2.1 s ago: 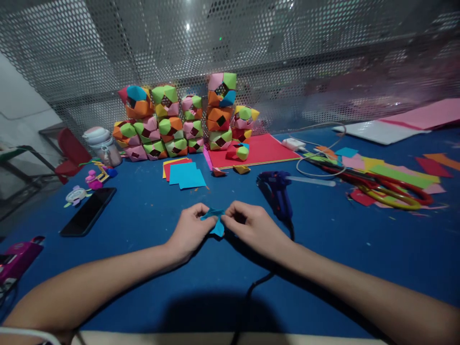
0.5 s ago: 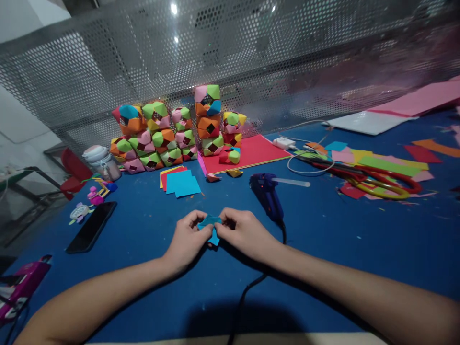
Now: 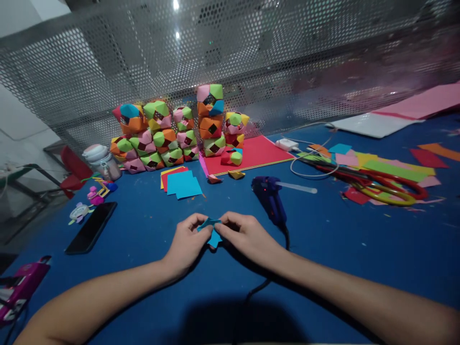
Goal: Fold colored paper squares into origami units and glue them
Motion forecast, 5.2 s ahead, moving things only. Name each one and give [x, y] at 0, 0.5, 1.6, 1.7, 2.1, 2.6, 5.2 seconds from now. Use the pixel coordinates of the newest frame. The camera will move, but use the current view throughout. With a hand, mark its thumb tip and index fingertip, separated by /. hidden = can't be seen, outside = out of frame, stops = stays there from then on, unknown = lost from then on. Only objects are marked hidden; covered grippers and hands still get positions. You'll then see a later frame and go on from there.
folded blue paper origami unit: [213, 233] [217, 227] [205, 218] [205, 218] [205, 213] [206, 211] [209, 216]
dark blue hot glue gun: [268, 189] [268, 189] [268, 189] [268, 189] [269, 190] [240, 217] [245, 195]
left hand: [216, 225]/[215, 227] [218, 224]/[217, 222] [206, 217]/[204, 218] [206, 217]/[203, 218] [203, 211]/[201, 209] [206, 211]/[206, 207] [210, 217]/[206, 214]
right hand: [218, 226]/[220, 235] [224, 221]/[229, 232] [278, 220]/[293, 220] unknown

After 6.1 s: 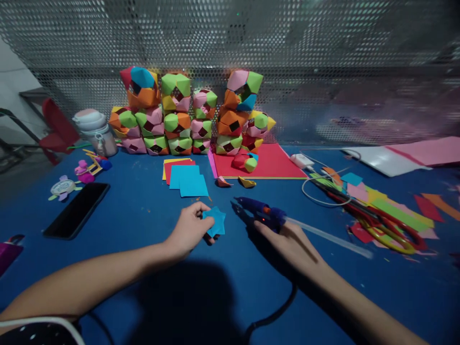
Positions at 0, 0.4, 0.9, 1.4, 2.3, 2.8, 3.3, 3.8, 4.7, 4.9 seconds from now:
folded blue paper origami unit: [215, 221] [217, 228] [217, 228] [217, 228] [217, 224] [217, 225] [225, 243] [229, 244] [232, 249] [233, 251]
dark blue hot glue gun: [264, 213] [254, 241] [255, 243] [256, 243] [275, 222] [272, 211] stops
left hand: [214, 222]/[214, 218] [216, 226]/[216, 222] [216, 227]/[216, 224] [218, 227]/[217, 224] [216, 223]/[214, 219] [219, 221]/[217, 220] [228, 235]/[223, 234] [228, 234]/[226, 234] [233, 238]/[231, 239] [235, 241]/[231, 240]
right hand: [255, 221]/[254, 223] [252, 246]/[254, 249] [253, 247]/[257, 253] [254, 248]/[258, 254] [262, 229]/[263, 233] unknown

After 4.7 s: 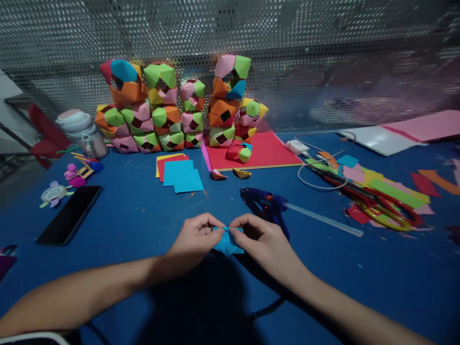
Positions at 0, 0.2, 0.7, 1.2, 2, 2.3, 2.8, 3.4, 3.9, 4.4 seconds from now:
folded blue paper origami unit: [227, 242] [228, 245] [226, 246] [227, 246] [229, 247] [226, 228] [224, 233] [222, 234] [222, 234] [222, 229]
left hand: [228, 231]/[226, 233] [230, 235]/[226, 234] [226, 236]/[223, 234] [230, 239]/[229, 233] [228, 232]/[228, 236] [219, 224]/[215, 225] [225, 231]/[221, 225] [224, 230]/[222, 225] [224, 231]/[223, 225] [229, 222]/[224, 222]

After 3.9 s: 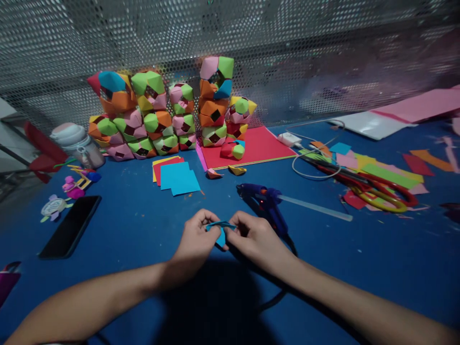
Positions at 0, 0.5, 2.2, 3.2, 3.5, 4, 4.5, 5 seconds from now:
folded blue paper origami unit: [221, 233] [220, 228] [206, 210] [206, 214] stops
dark blue hot glue gun: [262, 196] [262, 196] hidden [240, 225] [239, 226] [239, 227] [243, 224] [243, 223]
left hand: [222, 229]/[221, 224] [226, 220]/[221, 221] [209, 204]/[206, 205] [210, 209]/[212, 211] stops

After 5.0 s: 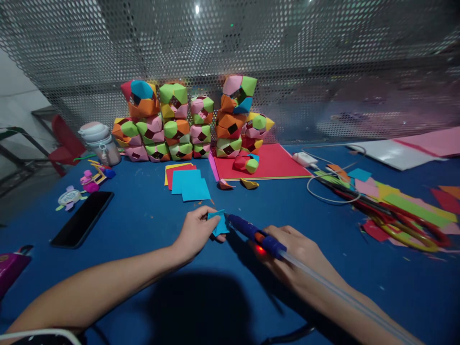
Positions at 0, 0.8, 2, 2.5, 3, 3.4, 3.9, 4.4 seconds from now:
folded blue paper origami unit: [219, 223] [218, 224] [218, 224] [218, 220] [219, 224] [236, 243] [237, 244] [239, 249]
dark blue hot glue gun: [257, 237] [255, 238] [254, 237] [280, 214] [272, 207] stops
left hand: [222, 216]/[223, 219] [224, 218]/[225, 221] [223, 217]/[224, 221] [221, 214]/[219, 216] [223, 216]/[221, 217] [243, 234]/[239, 233] [236, 231]/[236, 235] [241, 235]/[237, 239]
right hand: [258, 245]/[261, 251] [256, 245]/[258, 251] [259, 246]/[260, 251] [266, 220]/[265, 229] unknown

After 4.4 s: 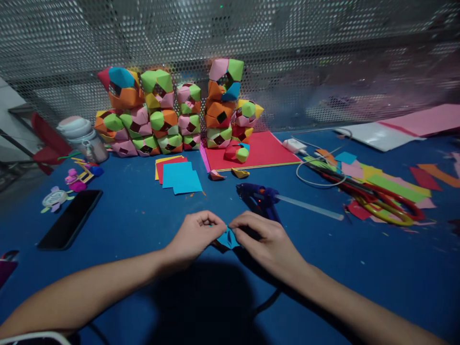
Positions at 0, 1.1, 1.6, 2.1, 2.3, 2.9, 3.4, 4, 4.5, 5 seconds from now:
folded blue paper origami unit: [229, 239] [231, 241] [226, 238] [228, 241] [225, 238] [227, 232] [223, 232] [211, 216] [208, 218] [208, 219]
dark blue hot glue gun: [260, 196] [260, 196] [260, 196] [260, 196] [260, 196] [260, 196] [260, 196] [257, 195] [242, 226] [244, 228]
left hand: [230, 226]/[226, 229] [233, 232]/[228, 230] [225, 228]/[223, 231] [228, 230]/[229, 232] [223, 223]/[224, 229] [230, 230]/[227, 222] [227, 223]/[221, 223] [212, 211]/[209, 210] stops
right hand: [238, 228]/[230, 233] [237, 227]/[232, 233] [231, 232]/[228, 230] [234, 231]/[233, 239] [231, 233]/[229, 235] [235, 226]/[241, 237] [236, 225]/[229, 228] [252, 209]/[256, 215] [242, 235]/[245, 238] [246, 235]/[250, 242]

